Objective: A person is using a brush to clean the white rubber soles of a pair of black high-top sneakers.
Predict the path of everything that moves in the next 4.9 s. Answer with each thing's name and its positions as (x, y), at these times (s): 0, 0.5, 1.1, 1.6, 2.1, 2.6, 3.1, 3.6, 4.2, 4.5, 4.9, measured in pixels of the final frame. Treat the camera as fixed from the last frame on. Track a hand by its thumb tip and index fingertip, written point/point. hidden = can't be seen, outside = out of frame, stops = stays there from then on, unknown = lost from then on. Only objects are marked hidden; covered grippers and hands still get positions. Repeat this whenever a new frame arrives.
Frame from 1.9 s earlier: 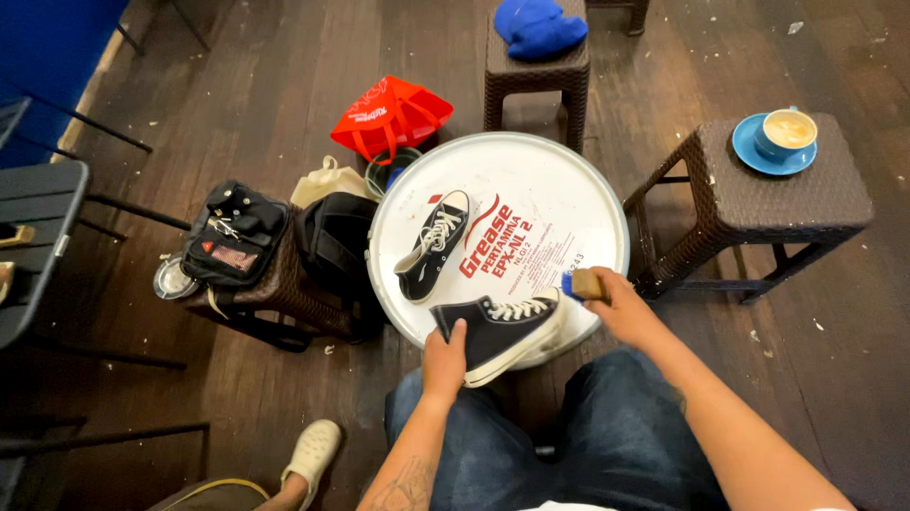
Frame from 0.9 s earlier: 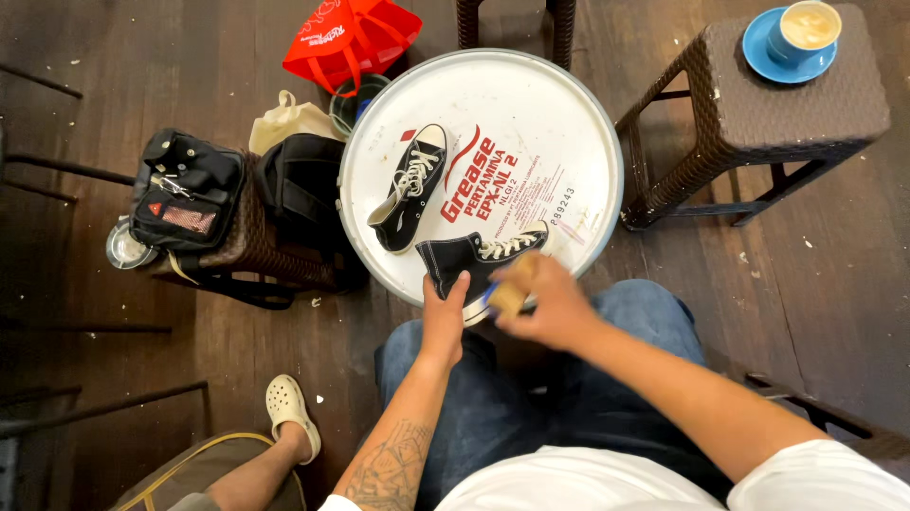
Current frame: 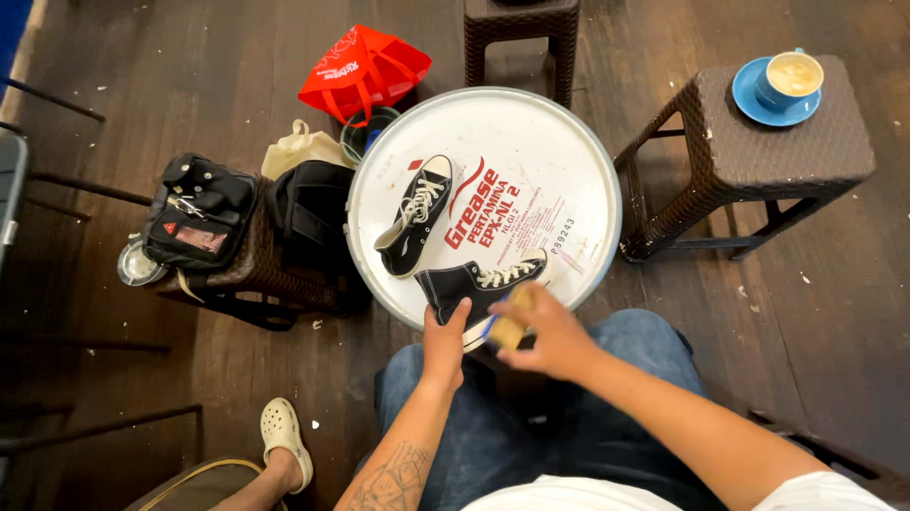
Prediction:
wooden brush with blue bristles: (509, 322) (513, 321) (562, 269) (558, 273) (545, 290) (524, 306) (509, 325) (507, 327) (536, 292) (510, 322) (544, 284)
left hand: (467, 295)/(428, 305) (469, 294)/(448, 292) (467, 290)/(444, 293) (465, 285)/(440, 292) (467, 288)/(440, 297) (464, 291)/(434, 303) (464, 283)/(433, 297) (458, 290)/(431, 303) (474, 302)/(458, 292) (464, 297)/(450, 285) (489, 299)/(445, 291)
right hand: (501, 353)/(497, 299) (499, 352)/(496, 302) (542, 289)/(557, 256) (540, 287)/(551, 258) (523, 305)/(535, 271) (510, 322)/(522, 287) (501, 338)/(509, 299) (500, 345)/(505, 302) (523, 316)/(525, 280) (508, 335)/(512, 297) (529, 300)/(537, 272)

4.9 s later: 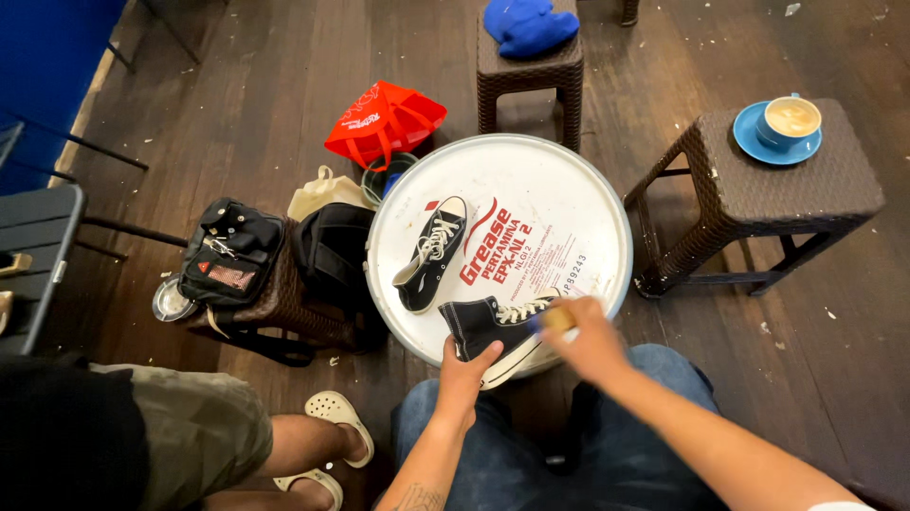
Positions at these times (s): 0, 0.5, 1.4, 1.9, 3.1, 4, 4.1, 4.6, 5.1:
black high-top sneaker: (502, 332) (492, 328) (493, 312) (496, 313) (498, 306) stops
wooden brush with blue bristles: (556, 319) (528, 348) (578, 301) (607, 272) (570, 308) (570, 312) (588, 293) (633, 258) (609, 274)
left hand: (501, 334)/(459, 326) (489, 330)/(464, 326) (471, 335)/(443, 311) (469, 337)/(441, 311) (468, 330)/(449, 312) (475, 335)/(452, 313) (469, 337)/(444, 314) stops
right hand: (541, 335)/(549, 308) (517, 369)/(523, 325) (559, 330)/(573, 280) (579, 293)/(601, 252) (543, 336)/(563, 293) (551, 336)/(569, 283) (564, 327)/(579, 273) (607, 285)/(627, 240) (574, 314)/(598, 262)

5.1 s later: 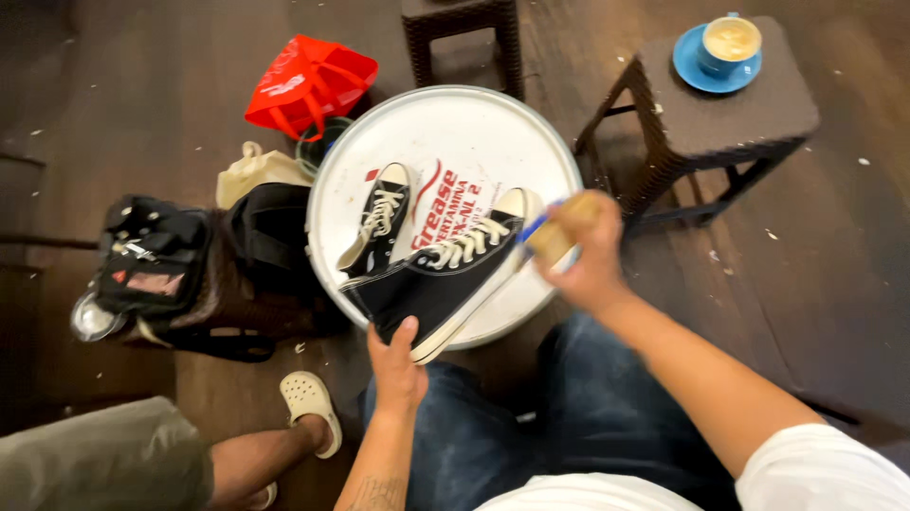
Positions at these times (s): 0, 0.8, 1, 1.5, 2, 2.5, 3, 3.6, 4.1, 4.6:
black high-top sneaker: (446, 277) (448, 277) (445, 272) (458, 274) (466, 278) (444, 278) (439, 276) (440, 273) (440, 276) (442, 282)
wooden brush with blue bristles: (556, 231) (493, 314) (549, 236) (536, 259) (489, 324) (563, 206) (547, 230) (451, 356) (430, 382) (559, 234)
left hand: (416, 316)/(390, 296) (423, 313)/(394, 292) (420, 313)/(391, 291) (419, 307)/(408, 292) (417, 310)/(424, 302) (410, 323)/(381, 289) (408, 322)/(380, 291) (408, 320)/(380, 293) (404, 321)/(381, 297) (411, 330)/(374, 293)
right hand: (524, 278)/(544, 220) (479, 344)/(479, 293) (513, 276)/(534, 225) (498, 303)/(515, 251) (482, 345)/(489, 292) (531, 266)/(538, 193) (513, 266)/(529, 203) (443, 373)/(436, 322) (431, 412)/(407, 362) (538, 300)/(528, 208)

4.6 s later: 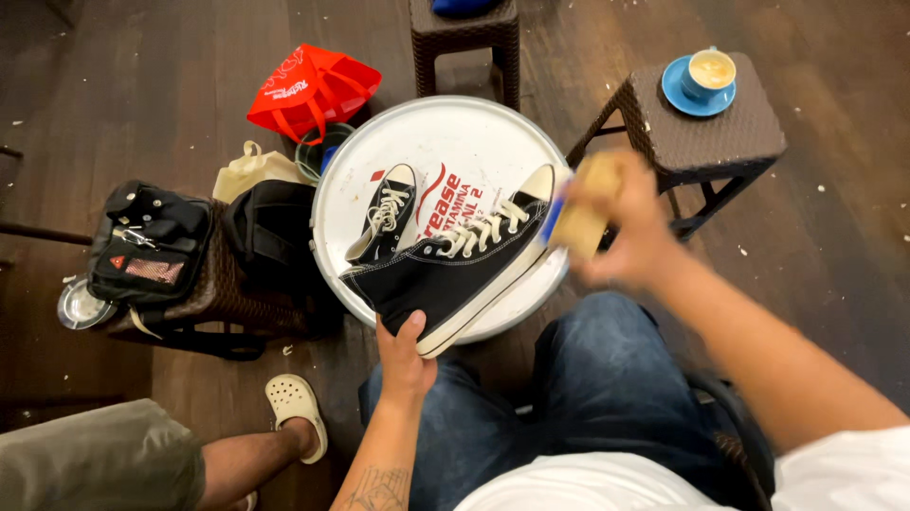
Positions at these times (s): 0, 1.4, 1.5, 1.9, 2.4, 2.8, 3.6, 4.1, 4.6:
black high-top sneaker: (456, 265) (490, 260) (502, 267) (506, 292) (501, 326) (492, 325) (486, 325) (479, 326) (471, 319)
wooden brush with blue bristles: (582, 209) (611, 165) (604, 166) (521, 230) (484, 274) (483, 276) (496, 278) (486, 281) (484, 278)
left hand: (426, 309)/(390, 274) (453, 337)/(414, 301) (478, 362)/(451, 329) (501, 352)/(504, 331) (479, 356)/(497, 320) (470, 354)/(480, 322) (462, 348)/(472, 314) (461, 341)/(477, 309) (469, 330)/(444, 289)
right hand: (560, 269)/(554, 186) (586, 201)/(594, 142) (580, 203)/(589, 142) (518, 234)/(517, 203) (479, 285)/(472, 255) (477, 288)/(471, 259) (491, 284)/(488, 256) (479, 288)/(480, 255) (476, 291)/(472, 257)

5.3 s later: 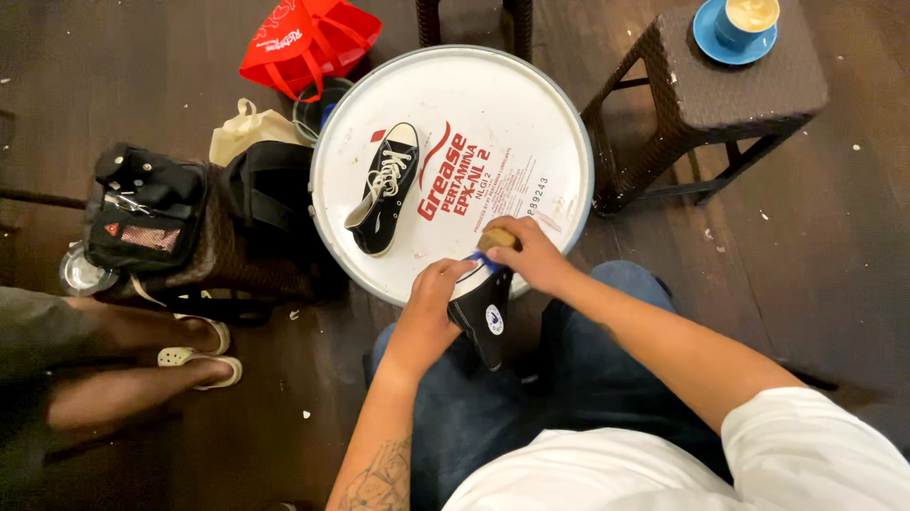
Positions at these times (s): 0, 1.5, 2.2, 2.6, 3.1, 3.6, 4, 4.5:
black high-top sneaker: (482, 302) (486, 274) (471, 270) (474, 272) (492, 259) stops
wooden brush with blue bristles: (495, 244) (529, 245) (472, 287) (478, 278) (495, 279) (492, 263) (510, 238) (521, 224)
left hand: (477, 309)/(474, 264) (479, 314)/(452, 243) (489, 309)/(450, 254) (490, 313)/(450, 255) (499, 309)/(459, 256) (487, 309)/(445, 260) (498, 316)/(448, 267) (497, 319)/(441, 271)
right hand: (488, 247)/(493, 222) (513, 250)/(521, 231) (466, 304)/(465, 260) (470, 286)/(476, 252) (485, 304)/(487, 251) (475, 303)/(477, 240) (493, 262)/(508, 206) (503, 250)/(522, 188)

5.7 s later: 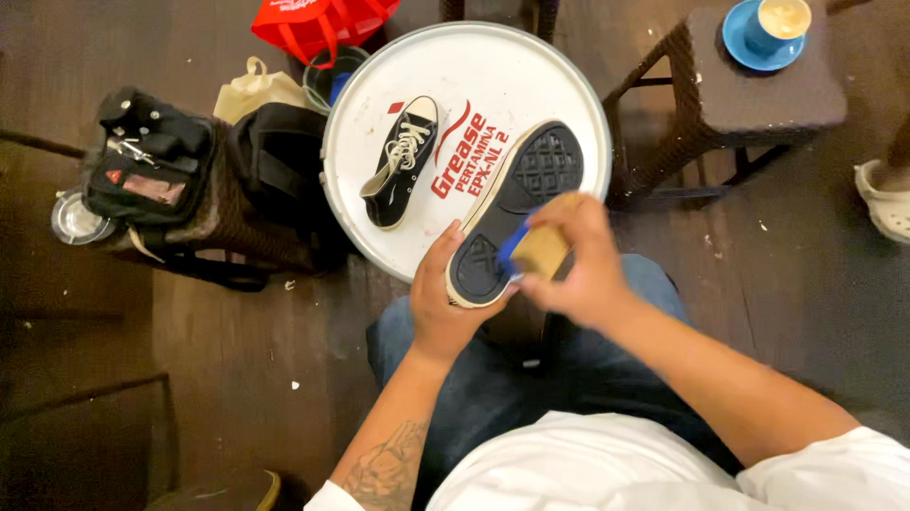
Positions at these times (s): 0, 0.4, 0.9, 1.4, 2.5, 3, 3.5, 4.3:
black high-top sneaker: (510, 213) (502, 219) (504, 222) (512, 228) (506, 224) (509, 223) (519, 230) (515, 236)
wooden brush with blue bristles: (540, 246) (491, 276) (526, 239) (545, 201) (589, 191) (587, 199) (621, 162) (560, 203)
left hand: (513, 290)/(455, 237) (507, 289)/(453, 240) (512, 293)/(455, 244) (517, 301)/(462, 251) (503, 290)/(439, 241) (506, 297)/(440, 245) (513, 302)/(453, 251) (519, 303)/(470, 250)
right hand: (517, 277)/(540, 216) (471, 308)/(484, 240) (508, 278)/(521, 206) (522, 248)/(536, 175) (559, 218)/(585, 157) (557, 235)/(580, 168) (584, 197)/(607, 138) (537, 241)/(548, 168)

